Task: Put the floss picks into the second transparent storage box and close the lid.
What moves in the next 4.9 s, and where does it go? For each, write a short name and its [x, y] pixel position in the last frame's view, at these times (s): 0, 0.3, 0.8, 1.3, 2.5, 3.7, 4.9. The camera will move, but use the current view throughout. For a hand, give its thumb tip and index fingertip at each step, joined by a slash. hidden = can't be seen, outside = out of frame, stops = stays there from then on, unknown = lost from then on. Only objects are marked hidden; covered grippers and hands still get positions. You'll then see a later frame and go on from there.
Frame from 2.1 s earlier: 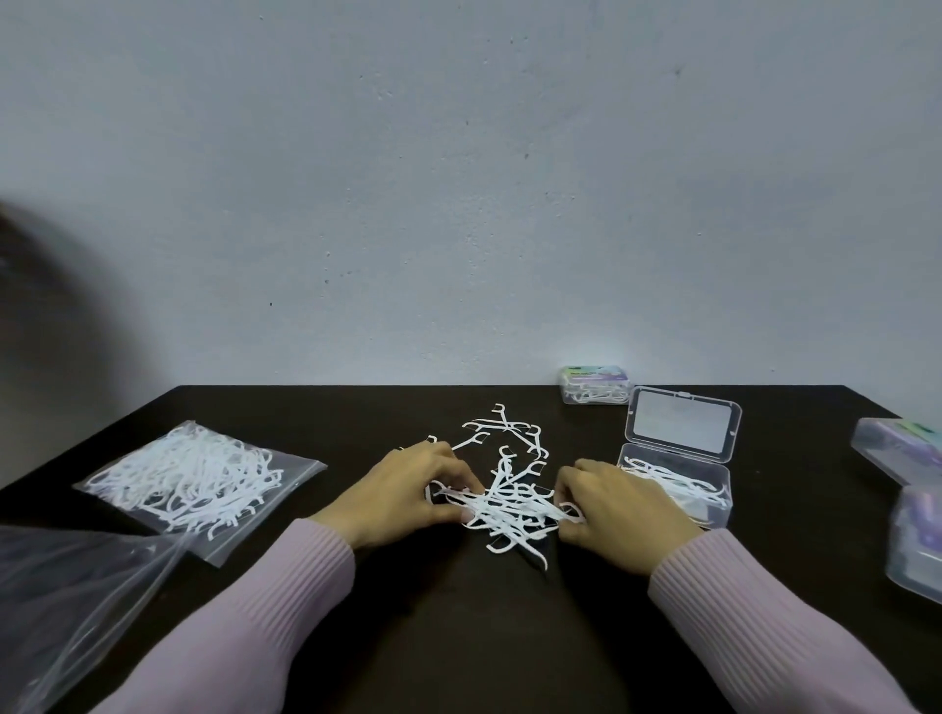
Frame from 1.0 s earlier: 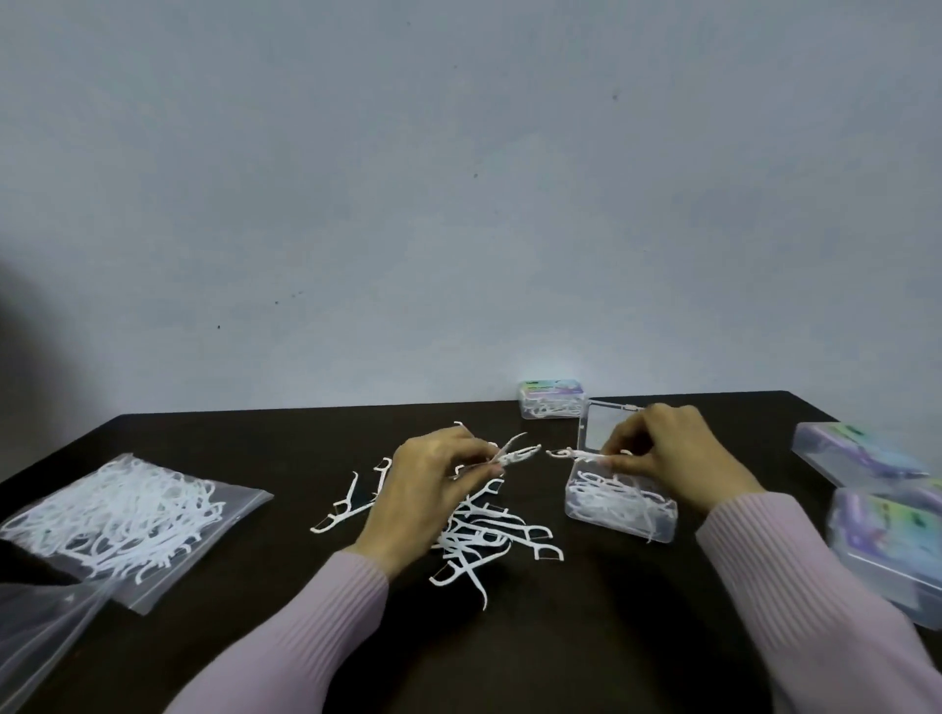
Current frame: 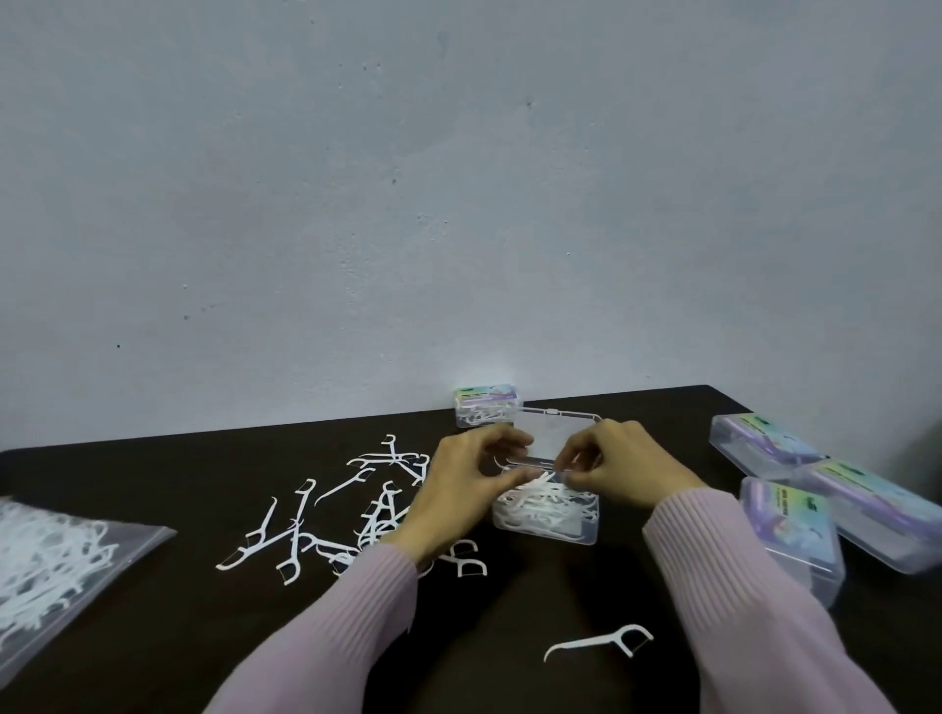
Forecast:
bunch of white floss picks: [542, 483] [538, 491] [532, 494] [526, 499] [546, 502] [546, 502] hidden
bunch of white floss picks: hidden hidden hidden hidden [385, 554] [384, 544] [497, 481]
left hand: [540, 473]/[535, 440] [528, 488]/[521, 461] [516, 476]/[515, 465] [502, 468]/[513, 461] [332, 525]/[334, 494] [366, 565]/[374, 510] [403, 496]/[406, 498]
right hand: [562, 480]/[550, 470] [555, 495]/[557, 485] [551, 486]/[546, 478] [544, 471]/[530, 472] [407, 565]/[402, 521] [421, 525]/[424, 518] [531, 468]/[522, 463]

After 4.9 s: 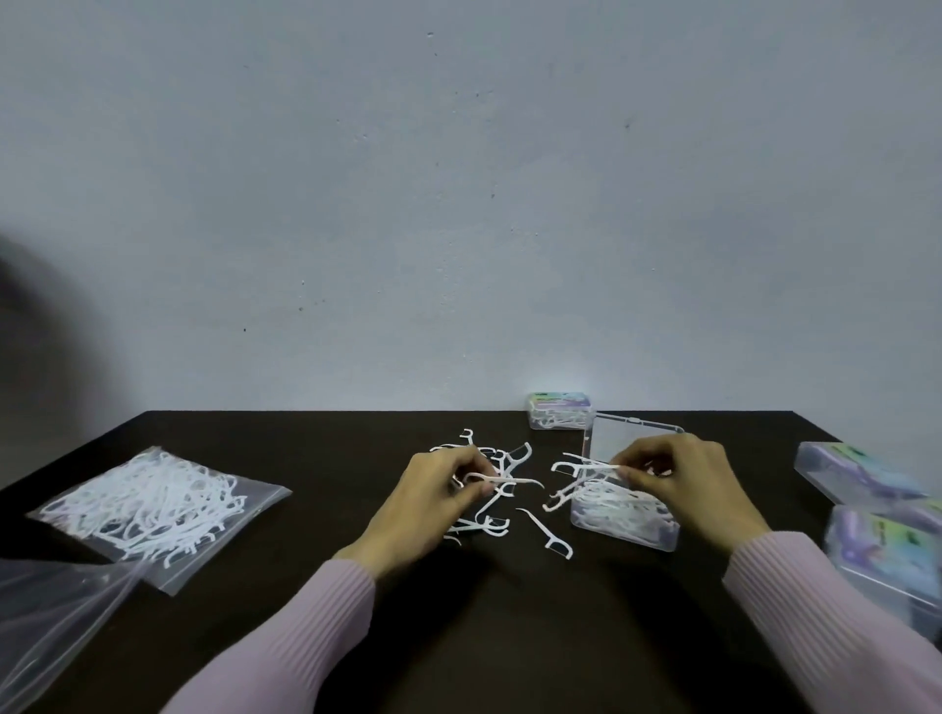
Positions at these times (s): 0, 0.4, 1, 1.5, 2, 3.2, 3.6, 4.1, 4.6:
bunch of white floss picks: [583, 477] [619, 488] [636, 479] [628, 491] [626, 493] [629, 499] stops
left hand: [494, 482]/[497, 483] [571, 457]/[575, 460] [624, 483]/[631, 463] [572, 462]/[586, 447] [586, 476]/[600, 459] [575, 480]/[612, 493] [575, 483]/[612, 494] [582, 478]/[615, 488] [596, 493]/[634, 492]
right hand: [615, 470]/[606, 464] [656, 473]/[643, 460] [670, 489]/[650, 454] [684, 480]/[676, 461] [671, 484]/[655, 471] [668, 488]/[654, 484] [661, 485]/[660, 478] [654, 488]/[658, 489] [642, 482]/[643, 488]

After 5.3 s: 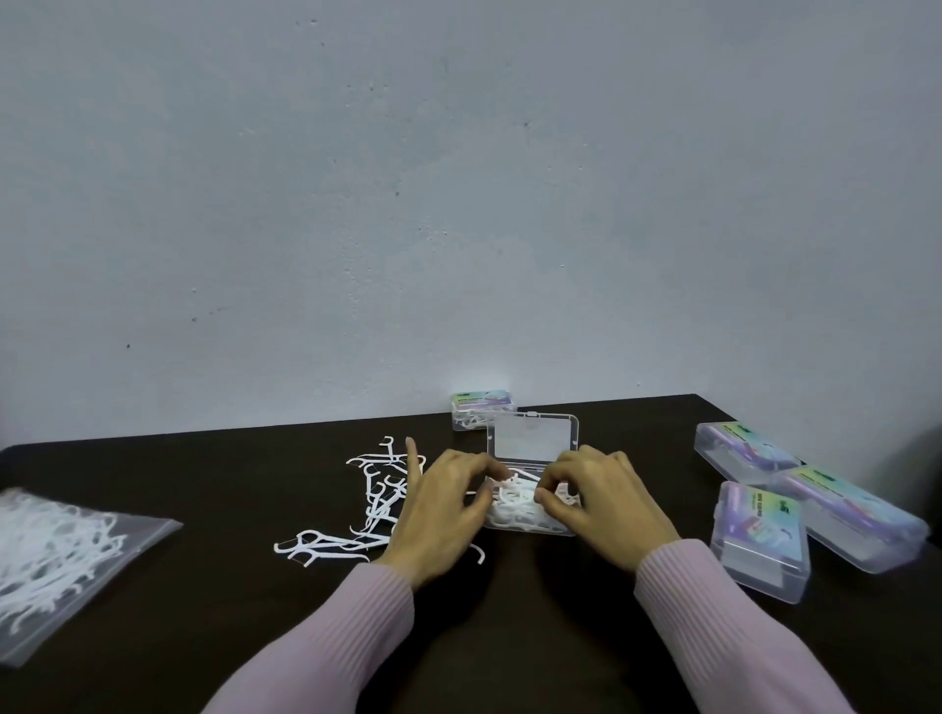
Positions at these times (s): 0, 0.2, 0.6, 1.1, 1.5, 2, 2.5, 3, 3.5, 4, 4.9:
bunch of white floss picks: hidden hidden [392, 506] [390, 505] [395, 498] [387, 513] [391, 530] [392, 530] [408, 509] [475, 442] [533, 492]
left hand: [492, 473]/[511, 471] [460, 485]/[486, 483] [348, 545]/[366, 499] [356, 525]/[371, 477] [376, 528]/[395, 441] [366, 523]/[388, 459] [375, 544]/[400, 496] [373, 552]/[386, 517] [378, 525]/[386, 513] [384, 500]/[386, 497] [519, 478]/[519, 472]
right hand: [527, 479]/[527, 480] [492, 490]/[484, 482] [443, 532]/[436, 513] [401, 533]/[440, 482] [428, 496]/[422, 486] [405, 504]/[403, 480] [408, 511]/[399, 496] [390, 530]/[383, 493] [417, 496]/[414, 486] [481, 445]/[472, 430] [559, 456]/[553, 453]

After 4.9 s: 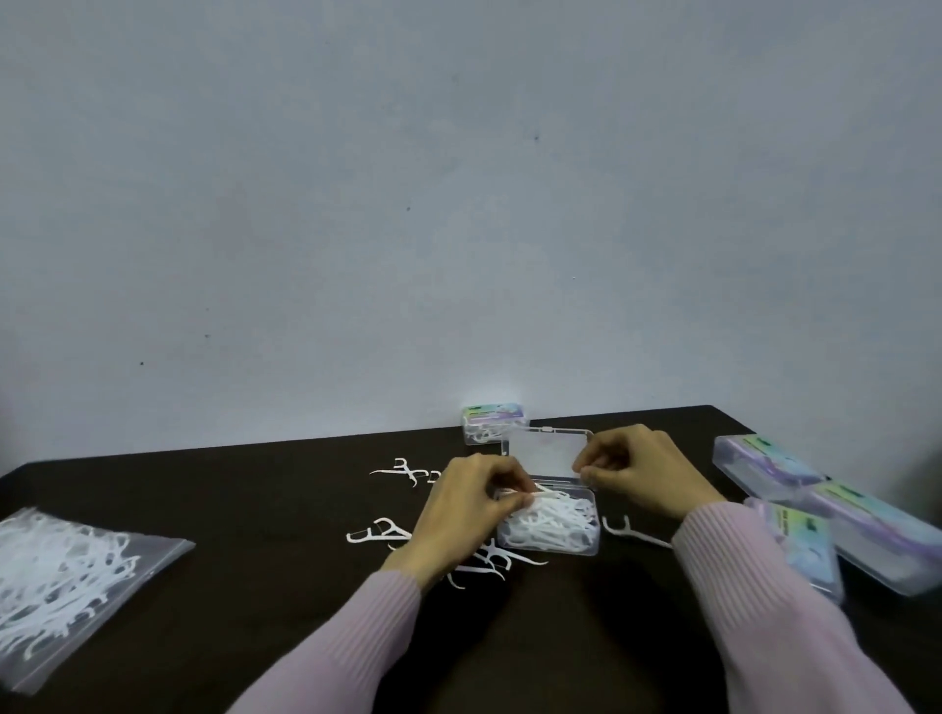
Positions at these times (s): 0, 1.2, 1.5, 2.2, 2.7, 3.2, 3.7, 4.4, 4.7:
white floss pick: [636, 533] [568, 481] [522, 479] hidden hidden hidden hidden hidden hidden
left hand: [537, 495]/[537, 489] [518, 487]/[530, 469] [498, 479]/[508, 471] [499, 483]/[515, 480] [510, 494]/[512, 481] [519, 492]/[527, 469] [528, 494]/[526, 493] [411, 539]/[432, 503] [388, 544]/[406, 510]
right hand: [577, 472]/[572, 470] [595, 480]/[595, 481] [543, 489]/[540, 481] [528, 456]/[526, 453] [555, 468]/[558, 461] [564, 498]/[555, 494] [550, 488]/[541, 487] [468, 565]/[454, 502] [470, 544]/[453, 511]

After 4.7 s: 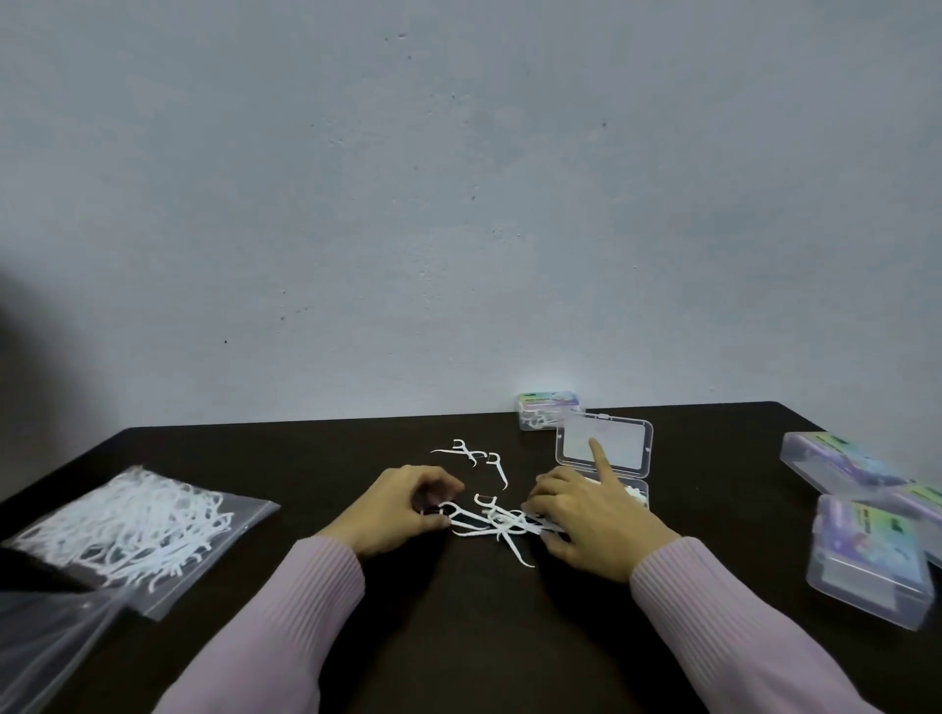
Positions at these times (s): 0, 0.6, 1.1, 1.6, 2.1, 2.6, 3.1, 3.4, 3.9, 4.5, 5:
bunch of white floss picks: [486, 515] [492, 526] [493, 524] [485, 508] [440, 461] [433, 448] [422, 436] [418, 436] [421, 439] [438, 446] [543, 452]
small bunch of white floss picks: hidden hidden hidden [481, 525] [481, 525] [469, 525] [452, 501] [439, 507] [440, 512] [459, 507] [578, 479]
left hand: [452, 517]/[468, 487] [491, 560]/[502, 485] [475, 522]/[490, 509] [465, 504]/[475, 493] [428, 474]/[436, 463] [423, 462]/[430, 449] [414, 451]/[418, 437] [412, 450]/[417, 437] [414, 455]/[418, 442] [428, 462]/[434, 447] [539, 459]/[549, 449]
right hand: [532, 522]/[513, 491] [521, 548]/[516, 506] [525, 520]/[519, 511] [526, 504]/[519, 497] [498, 509]/[508, 501] [515, 506]/[520, 505] [470, 478]/[476, 480] [452, 499]/[468, 489] [457, 498]/[475, 482] [494, 488]/[499, 478] [596, 464]/[598, 457]

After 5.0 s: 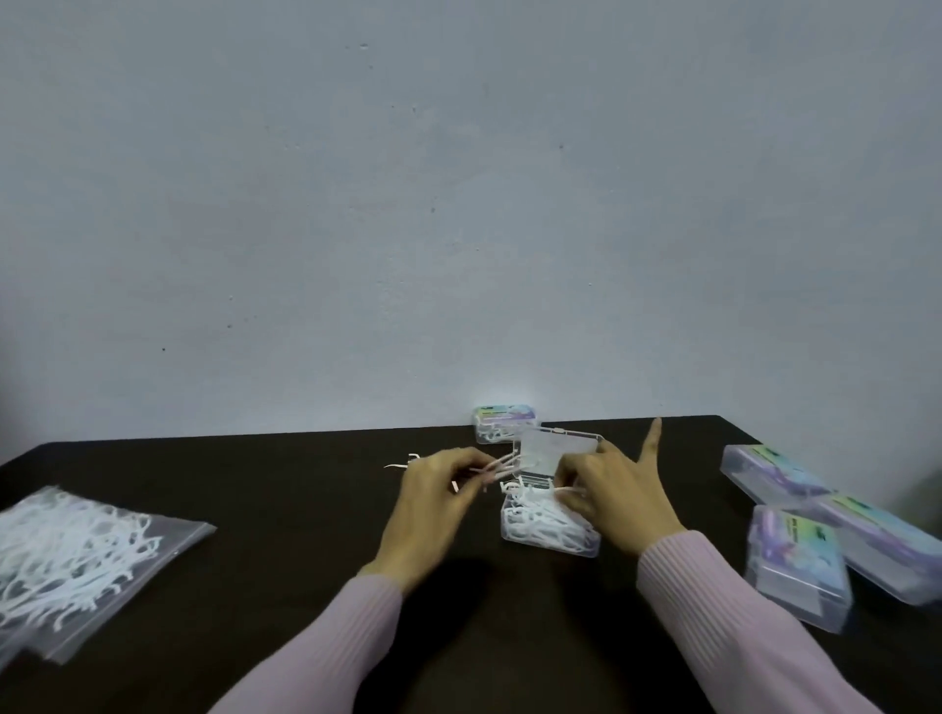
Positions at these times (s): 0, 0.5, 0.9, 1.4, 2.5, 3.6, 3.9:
bunch of white floss picks: [497, 467] [561, 494] [556, 503] stops
small bunch of white floss picks: [533, 493] [564, 513] hidden hidden hidden hidden hidden
left hand: [494, 474]/[504, 464] [543, 486]/[553, 475] [556, 509]/[552, 476] [533, 498]/[532, 473] [516, 471]/[499, 443] [558, 493]/[496, 441] [570, 523]/[503, 437]
right hand: [550, 479]/[553, 471] [589, 483]/[588, 479] [584, 511]/[584, 497] [565, 503]/[566, 486] [588, 506]/[581, 495] [580, 507]/[580, 495] [579, 507]/[578, 491]

